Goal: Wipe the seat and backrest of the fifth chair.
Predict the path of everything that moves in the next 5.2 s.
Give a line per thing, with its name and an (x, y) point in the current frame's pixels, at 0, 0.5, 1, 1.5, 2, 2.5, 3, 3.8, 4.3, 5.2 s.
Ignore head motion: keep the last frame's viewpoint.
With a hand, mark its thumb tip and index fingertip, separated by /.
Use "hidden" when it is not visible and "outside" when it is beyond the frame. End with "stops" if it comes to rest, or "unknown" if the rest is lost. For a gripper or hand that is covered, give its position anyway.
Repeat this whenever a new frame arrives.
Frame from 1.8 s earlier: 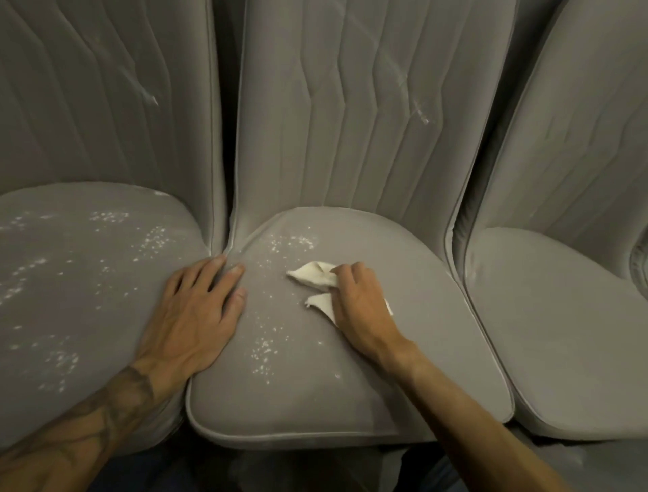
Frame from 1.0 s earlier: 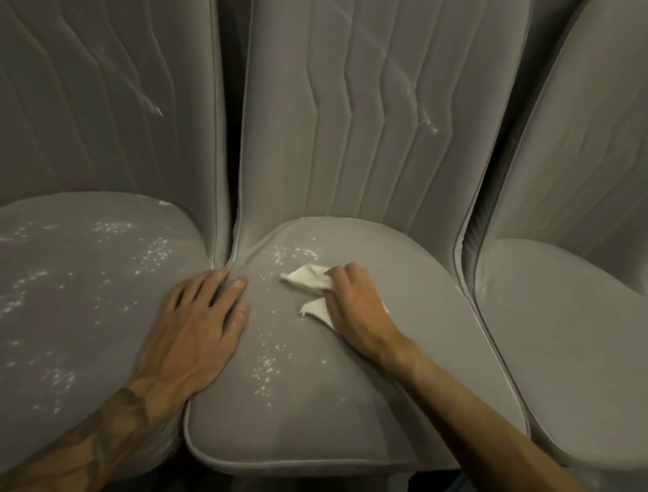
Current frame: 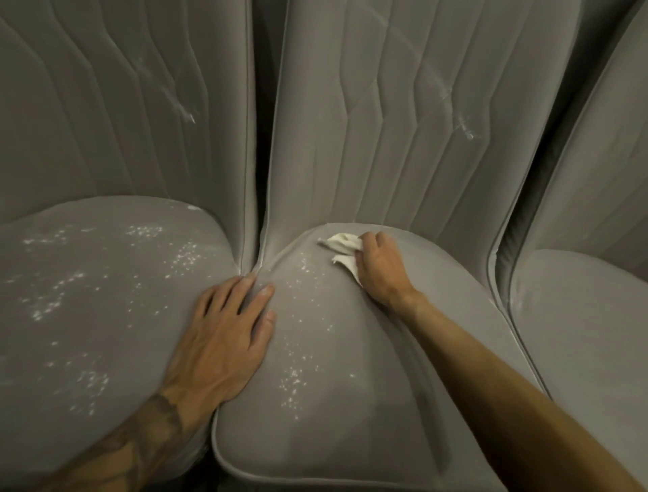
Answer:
white cleaning cloth: (353, 254) (344, 238) (307, 251) (284, 286) (273, 281) (271, 275) (276, 328) (288, 342) (292, 381) (333, 382)
left hand: (266, 314)/(265, 290) (267, 314)/(266, 290) (264, 314)/(264, 291) (261, 314)/(255, 289) (225, 330)/(227, 309) (222, 331)/(227, 311) (224, 334)/(228, 316) stops
right hand: (354, 251)/(366, 249) (339, 234)/(357, 234) (306, 253)/(313, 249) (296, 287)/(298, 280) (283, 276)/(282, 267) (284, 272)/(283, 262) (272, 331)/(285, 322) (278, 352)/(299, 335) (301, 381)/(306, 366) (337, 390)/(346, 374)

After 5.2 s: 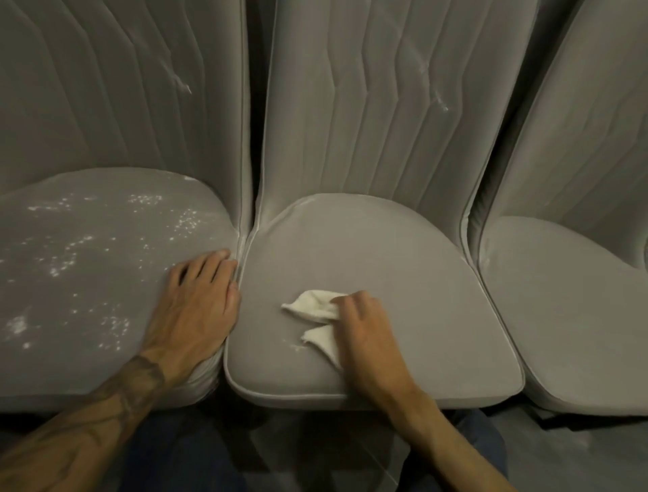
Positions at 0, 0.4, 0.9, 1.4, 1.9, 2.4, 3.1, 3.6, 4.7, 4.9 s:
white cleaning cloth: (328, 321) (324, 326) (348, 303) (311, 287) (286, 257) (271, 229) (247, 236) (240, 254) (231, 330) (234, 316)
left hand: (230, 284)/(229, 271) (231, 284)/(230, 270) (231, 282)/(231, 270) (231, 283)/(233, 270) (229, 283)/(231, 269) (230, 282)/(233, 270) (222, 282)/(224, 272) (204, 290)/(209, 276) (213, 295)/(210, 279) (216, 296)/(213, 280)
right hand: (332, 326)/(339, 314) (323, 336)/(333, 320) (346, 304)/(363, 302) (316, 287)/(323, 278) (279, 257)/(296, 254) (274, 231)/(280, 225) (259, 227)/(263, 227) (233, 249)/(256, 255) (227, 326)/(248, 322) (225, 320)/(252, 315)

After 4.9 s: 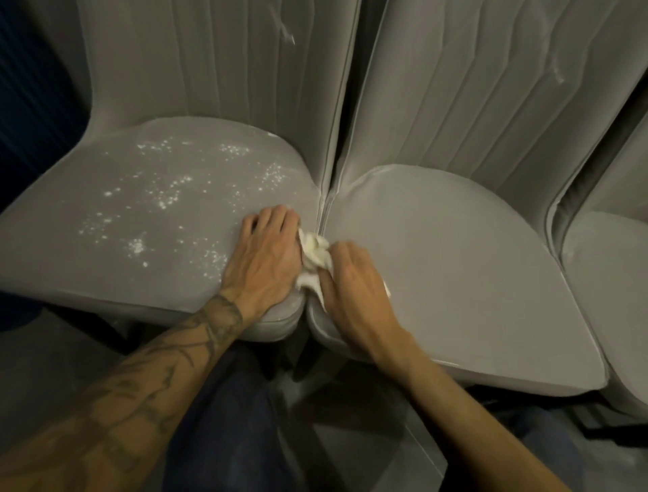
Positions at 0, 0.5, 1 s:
white cleaning cloth: (318, 265) (346, 332) (410, 359)
right hand: (312, 266)/(332, 267) (355, 327)/(364, 331) (408, 358)/(415, 353)

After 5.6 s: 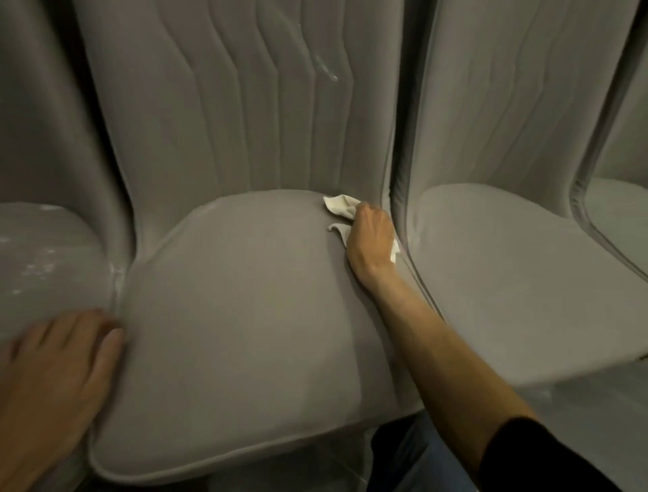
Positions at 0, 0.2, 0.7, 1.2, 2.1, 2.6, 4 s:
white cleaning cloth: (351, 220) (329, 208) (300, 200) (272, 197) (198, 221) (176, 229) (145, 265)
left hand: (110, 330)/(104, 330) (127, 301)/(117, 286) (124, 302)/(125, 277) (122, 303)/(124, 276) (119, 302)/(123, 277) (119, 302)/(122, 278) (115, 300)/(124, 282)
right hand: (346, 220)/(361, 217) (317, 209)/(335, 207) (289, 206)/(309, 199) (261, 201)/(282, 191) (201, 216)/(208, 211) (185, 231)/(191, 225) (135, 264)/(157, 253)

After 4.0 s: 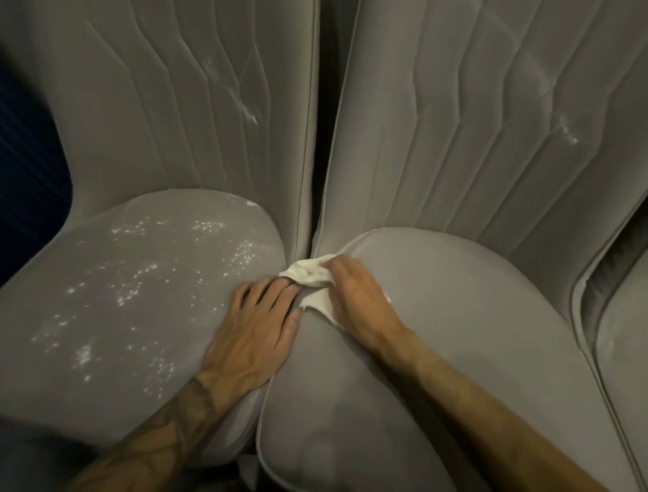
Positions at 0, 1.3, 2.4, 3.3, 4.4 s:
white cleaning cloth: (320, 285) outside outside outside outside
left hand: (293, 311)/(297, 292) (380, 107)/(361, 66) (376, 113)/(360, 68) (380, 109)/(359, 61) (377, 110)/(358, 59)
right hand: (317, 286)/(328, 274) outside outside outside outside

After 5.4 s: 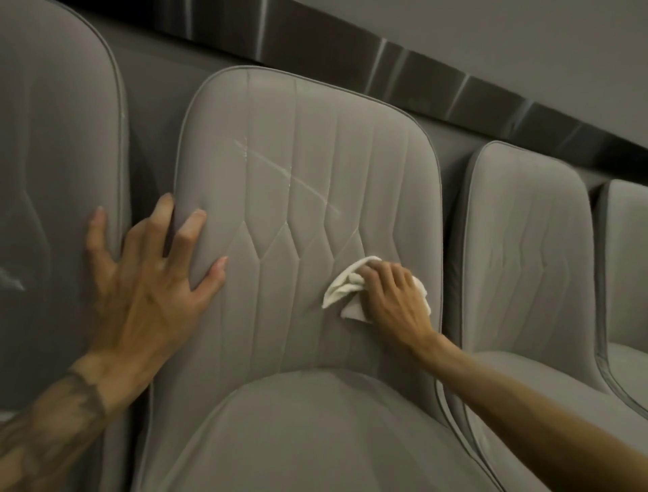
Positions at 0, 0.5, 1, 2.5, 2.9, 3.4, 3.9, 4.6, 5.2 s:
white cleaning cloth: (359, 288) (371, 223) (347, 191) (323, 205) (323, 175) (332, 138) (325, 180) (308, 293) (306, 301)
right hand: (365, 289)/(363, 268) (378, 226)/(378, 211) (353, 198)/(356, 183) (327, 195)/(334, 193) (328, 156)/(343, 168) (334, 124)/(349, 131) (329, 168)/(342, 172) (308, 282)/(322, 286) (307, 291)/(318, 297)

